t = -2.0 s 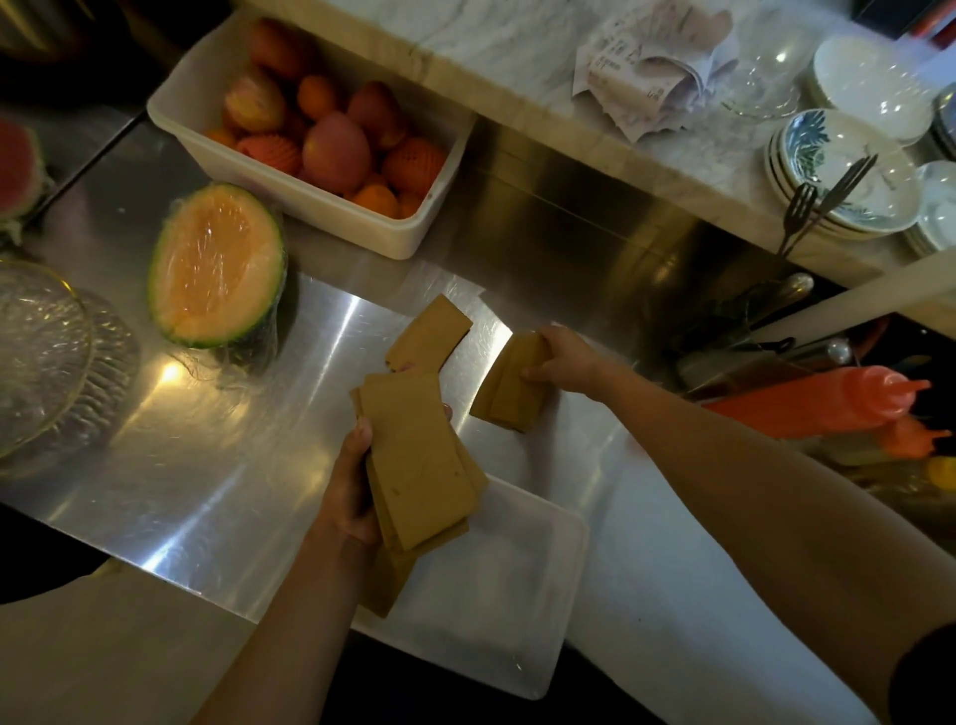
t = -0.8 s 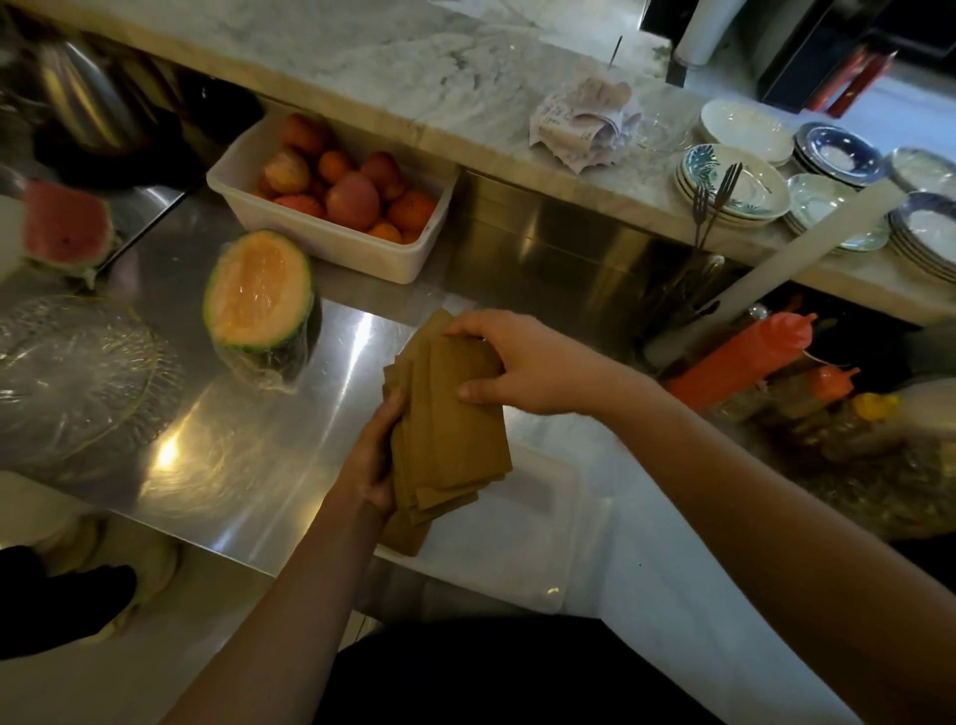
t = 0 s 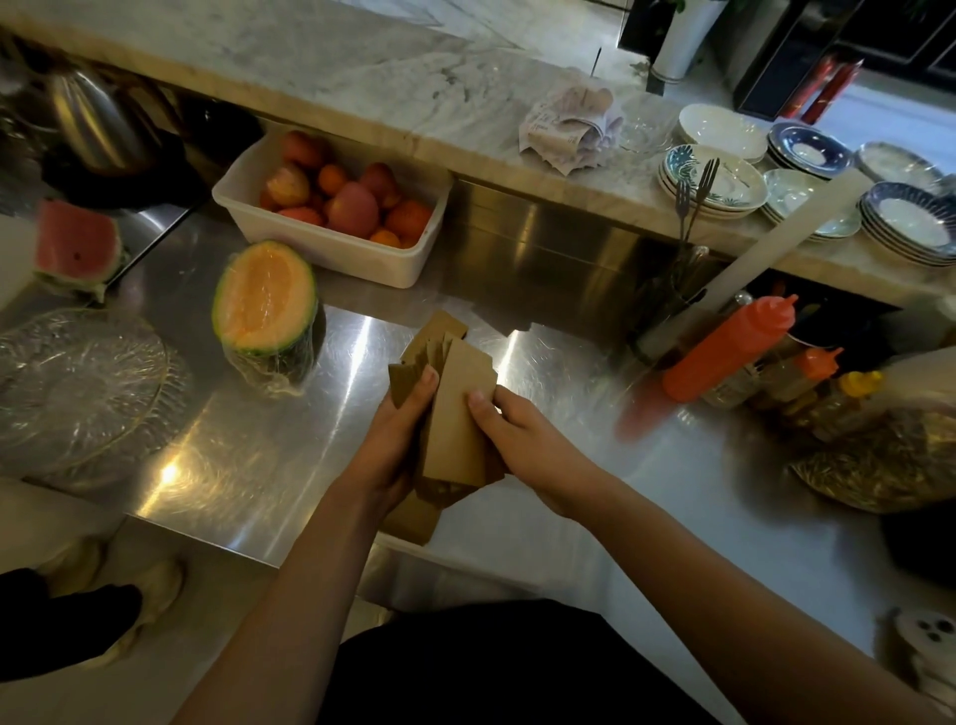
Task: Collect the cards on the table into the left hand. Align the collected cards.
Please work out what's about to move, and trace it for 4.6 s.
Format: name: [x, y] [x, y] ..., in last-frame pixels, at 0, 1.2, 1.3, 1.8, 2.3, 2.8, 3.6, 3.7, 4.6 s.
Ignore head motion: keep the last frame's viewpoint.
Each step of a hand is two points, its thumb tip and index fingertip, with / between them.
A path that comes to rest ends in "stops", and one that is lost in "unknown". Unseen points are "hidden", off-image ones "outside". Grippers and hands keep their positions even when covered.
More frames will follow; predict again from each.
thick stack of brown cards: [450, 420] [486, 390] [484, 391] [468, 354] [453, 325] [448, 327] [471, 307] [486, 316] [699, 515]
left hand: [445, 373]/[450, 367] [487, 381]/[454, 345] [489, 379]/[460, 346] [461, 330]/[454, 324] [448, 310]/[441, 310] [446, 311]/[441, 317] [472, 295]/[455, 307] [482, 303]/[470, 308] [694, 551]/[684, 468]
right hand: [473, 386]/[460, 385] [506, 365]/[490, 368] [501, 368]/[492, 363] [480, 329]/[476, 339] [463, 314]/[457, 330] [460, 313]/[451, 326] [488, 299]/[487, 299] [495, 309]/[504, 302] [712, 561]/[727, 475]

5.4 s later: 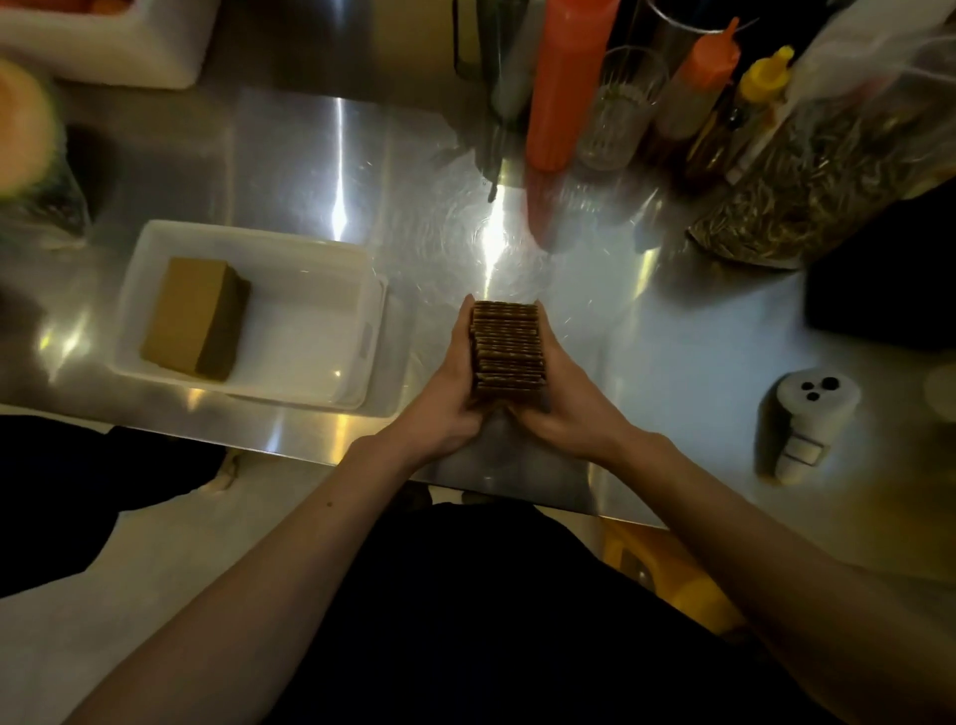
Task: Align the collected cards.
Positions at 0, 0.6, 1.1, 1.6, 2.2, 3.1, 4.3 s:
left hand: [502, 400]/[469, 302] [496, 402]/[468, 317] [495, 402]/[475, 312] [496, 391]/[468, 302] [507, 337]/[470, 302] [528, 395]/[474, 300] [493, 379]/[482, 295]
right hand: [501, 393]/[525, 302] [498, 393]/[518, 314] [500, 390]/[515, 328] [490, 381]/[517, 310] [499, 385]/[513, 309] [490, 381]/[516, 309] [502, 387]/[511, 302]

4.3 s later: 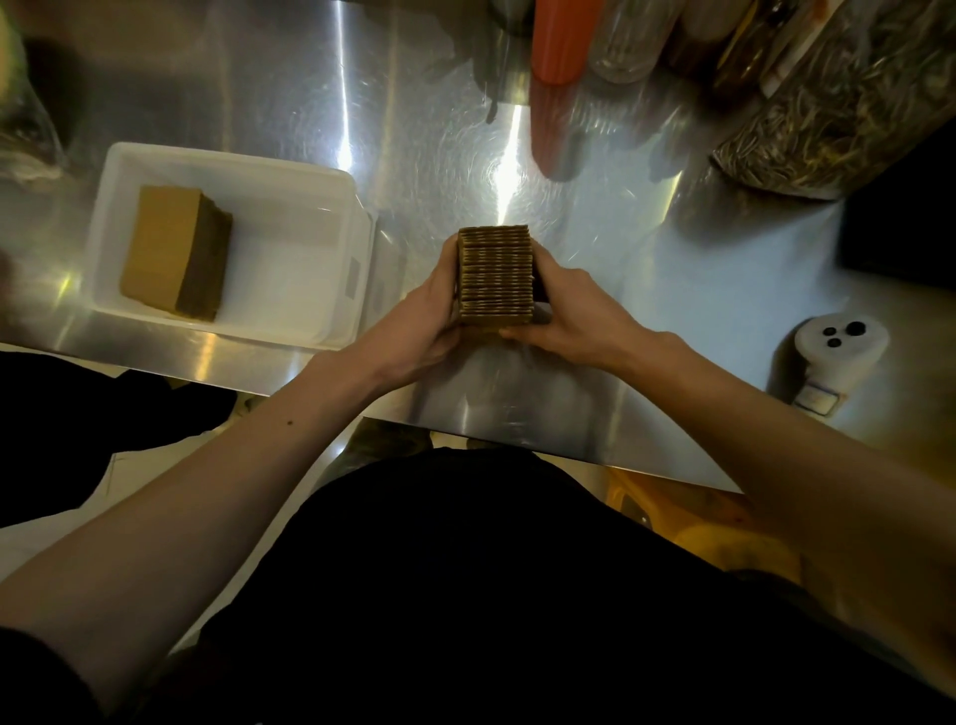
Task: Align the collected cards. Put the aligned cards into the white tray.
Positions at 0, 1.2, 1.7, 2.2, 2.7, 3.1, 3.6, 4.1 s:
thick stack of brown cards: [494, 275] [498, 258] [423, 227] [286, 210] [283, 240] [311, 256] [323, 260] [326, 259]
left hand: [483, 320]/[473, 227] [497, 310]/[480, 230] [406, 222]/[401, 193] [267, 201]/[291, 201] [255, 223]/[287, 238] [292, 235]/[310, 247] [310, 246]/[325, 242] [313, 243]/[323, 228]
right hand: [493, 329]/[506, 236] [492, 315]/[498, 230] [419, 242]/[436, 214] [285, 208]/[316, 215] [317, 206]/[335, 223] [321, 200]/[307, 226] [320, 199]/[309, 223] [312, 199]/[319, 225]

